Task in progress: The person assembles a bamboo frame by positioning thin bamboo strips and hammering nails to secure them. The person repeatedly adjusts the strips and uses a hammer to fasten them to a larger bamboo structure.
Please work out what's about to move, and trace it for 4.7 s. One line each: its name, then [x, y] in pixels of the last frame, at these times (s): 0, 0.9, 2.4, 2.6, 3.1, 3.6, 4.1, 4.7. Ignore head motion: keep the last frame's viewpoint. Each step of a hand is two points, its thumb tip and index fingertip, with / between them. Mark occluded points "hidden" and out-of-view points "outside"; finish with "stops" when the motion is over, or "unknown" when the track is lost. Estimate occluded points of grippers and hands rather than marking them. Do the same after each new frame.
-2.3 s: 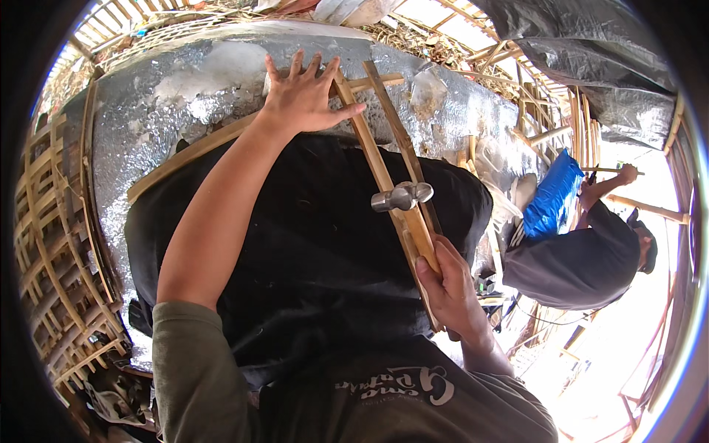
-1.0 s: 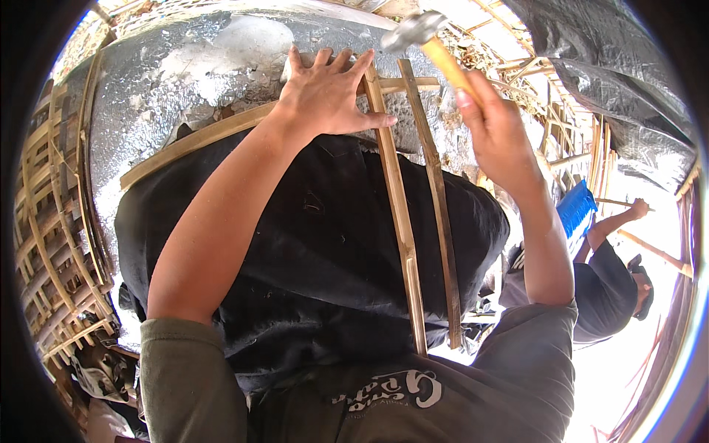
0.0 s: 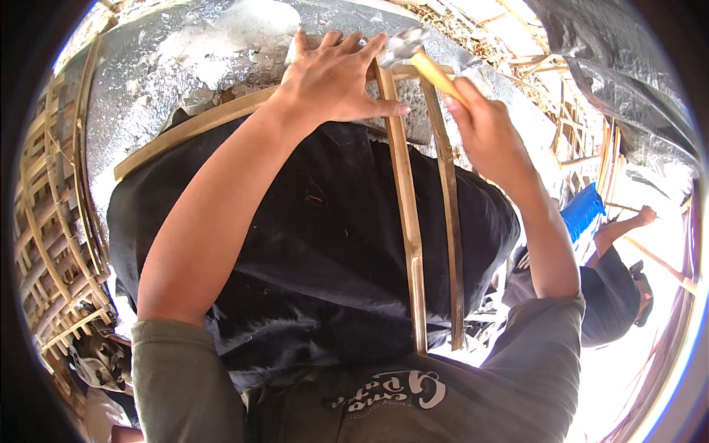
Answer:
wooden-handled hammer: [436, 78] [487, 57] [433, 79] [426, 87] [435, 82] [527, 93] [545, 271] [521, 288]
left hand: [400, 112]/[378, 36] [399, 111]/[375, 34] [409, 109]/[377, 31] [412, 110]/[381, 31] [412, 111]/[381, 31] [414, 110]/[381, 30] [359, 64]/[327, 26] [273, 63]/[237, 86]
right hand: [454, 96]/[460, 98] [475, 75]/[478, 82] [444, 97]/[450, 101] [429, 103]/[437, 100] [442, 99]/[453, 104] [527, 101]/[507, 119] [549, 278]/[530, 282] [521, 295]/[509, 298]

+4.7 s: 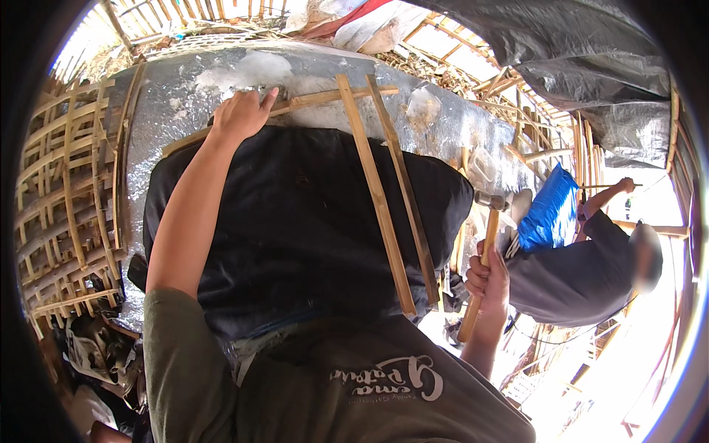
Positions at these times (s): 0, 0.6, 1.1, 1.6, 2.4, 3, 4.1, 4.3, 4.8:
wooden-handled hammer: [491, 238] [461, 250] [472, 244] [497, 239] [525, 250] [525, 249] [539, 185] [484, 115] [422, 110]
bamboo frame of joined strips: [354, 120] [357, 121] [356, 125] [366, 83] [368, 78] [380, 19] [340, 73] [328, 81] [325, 81]
left hand: [277, 91]/[252, 110] [286, 93]/[263, 108] [282, 93]/[263, 105] [278, 68]/[258, 82] [272, 67]/[253, 89] [300, 26]/[284, 51] [325, 132]/[319, 153] [318, 142]/[311, 158] [317, 143]/[309, 158]
right hand: [493, 245]/[482, 251] [426, 272]/[455, 266] [441, 268]/[466, 261] [459, 254]/[490, 258] [497, 252]/[511, 258] [499, 248]/[509, 256] [514, 199]/[513, 200] [460, 121]/[467, 131] [408, 94]/[414, 110]

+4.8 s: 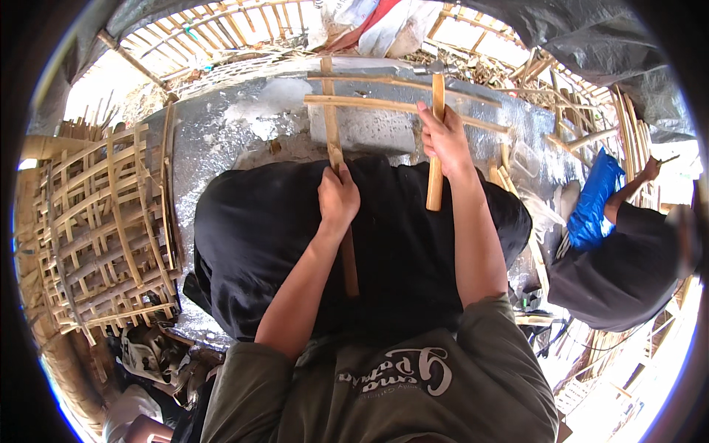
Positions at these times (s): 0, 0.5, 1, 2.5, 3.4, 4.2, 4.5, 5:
wooden-handled hammer: [438, 116] [438, 117] [436, 117] [426, 119] [411, 115] [360, 113] [373, 98] [377, 104]
left hand: [342, 163]/[339, 178] [340, 162]/[332, 173] [350, 158]/[324, 142] [326, 120]/[337, 129] [333, 126]/[342, 135] [334, 127]/[345, 137] [334, 125]/[344, 138] [332, 120]/[343, 131]
right hand: [419, 102]/[431, 117] [423, 95]/[430, 110] [424, 94]/[427, 108] [414, 103]/[421, 121] [404, 112]/[408, 129] [358, 115]/[366, 117] [369, 101]/[375, 109] [375, 112]/[380, 117]

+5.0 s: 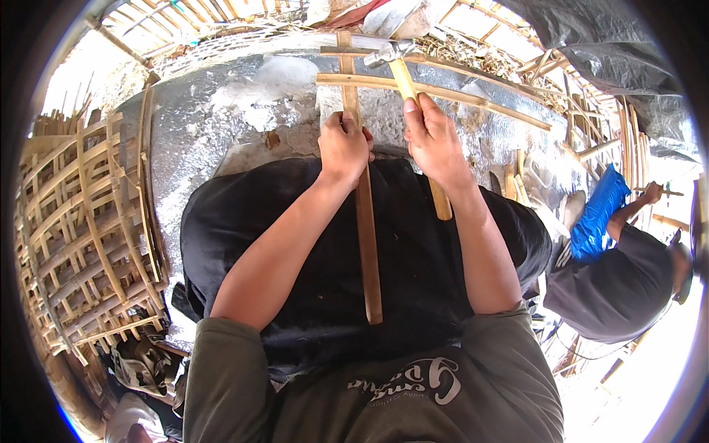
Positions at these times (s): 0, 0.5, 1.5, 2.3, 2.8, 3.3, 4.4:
wooden-handled hammer: [410, 100] [409, 98] [390, 89] [383, 103] [432, 126] [514, 265] [252, 162]
left hand: [350, 112]/[360, 124] [352, 111]/[362, 125] [354, 112]/[366, 131] [358, 122]/[334, 136] [344, 152]/[326, 156] [488, 306]/[477, 230] [207, 122]/[223, 122]
right hand: [407, 109]/[412, 116] [403, 121]/[404, 107] [387, 95]/[393, 102] [382, 108]/[388, 108] [423, 118]/[422, 132] [502, 288]/[514, 291] [497, 254]/[504, 247]

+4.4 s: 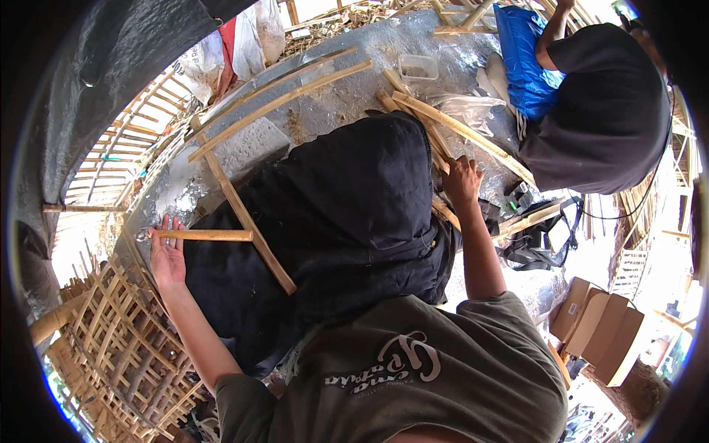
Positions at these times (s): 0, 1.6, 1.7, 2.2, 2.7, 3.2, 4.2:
wooden-handled hammer: [191, 235] [199, 243] [201, 243] [204, 241] [206, 237] [207, 236] [204, 244]
pale bamboo strip: [430, 127] [455, 139] [458, 142] [473, 142] [353, 63] [291, 132] [292, 129]
left hand: [150, 230]/[160, 224] [157, 233]/[168, 228] [157, 233]/[168, 227] [160, 231]/[169, 225] [162, 230]/[171, 228] [164, 228]/[174, 223] [161, 233]/[170, 228]
right hand: [444, 172]/[448, 161] [472, 165]/[473, 168] [474, 165]/[475, 172] [521, 186]/[522, 189] [431, 99]/[430, 84] [344, 111]/[340, 99] [337, 105]/[330, 102]

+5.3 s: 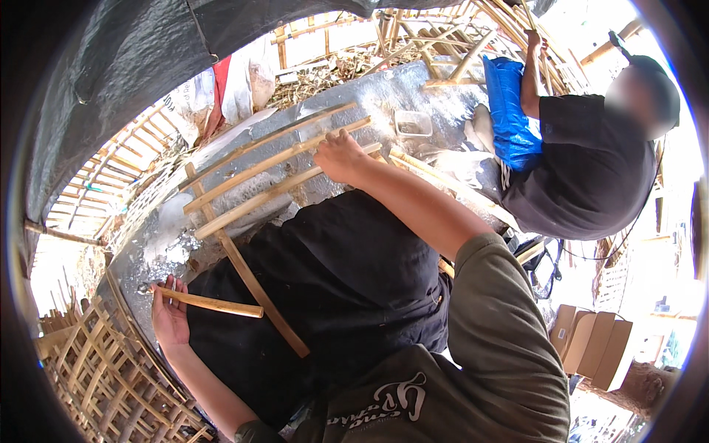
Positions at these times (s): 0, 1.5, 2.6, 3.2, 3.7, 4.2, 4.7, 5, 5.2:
pale bamboo strip: [288, 184] [276, 190] [282, 124] [272, 191] stops
right hand: [331, 166]/[328, 163] [325, 177]/[325, 166] [317, 172]/[335, 159] [312, 175]/[322, 154] [312, 173]/[312, 151] [314, 171]/[312, 157] [315, 175]/[314, 160] [314, 177]/[310, 163] [313, 176]/[309, 164]

